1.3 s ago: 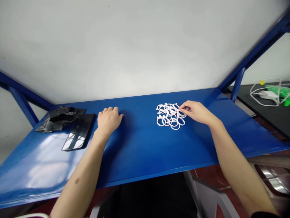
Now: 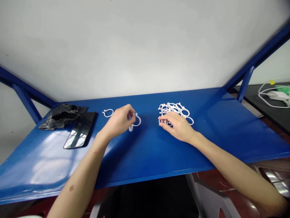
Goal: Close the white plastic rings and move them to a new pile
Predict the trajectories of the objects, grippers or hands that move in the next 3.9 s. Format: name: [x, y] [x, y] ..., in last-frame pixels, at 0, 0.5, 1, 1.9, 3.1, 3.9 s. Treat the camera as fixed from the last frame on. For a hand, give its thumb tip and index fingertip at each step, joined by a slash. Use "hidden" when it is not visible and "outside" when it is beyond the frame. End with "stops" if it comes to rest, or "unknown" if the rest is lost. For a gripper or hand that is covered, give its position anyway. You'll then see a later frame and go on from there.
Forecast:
white plastic ring: [136, 121] [155, 126] [156, 126] [157, 122] hidden hidden
white plastic ring: [131, 127] [151, 137] [150, 129] [155, 130] [157, 129] [145, 127]
left hand: [134, 116]/[134, 115] [154, 125]/[152, 121] [151, 126]/[153, 126] [164, 136]/[154, 130] [153, 125]/[155, 128] [141, 121]/[143, 121]
right hand: [160, 124]/[159, 121] [158, 126]/[156, 125] [160, 125]/[157, 123] [160, 123]/[158, 121] [161, 130]/[157, 132] [175, 106]/[174, 108]

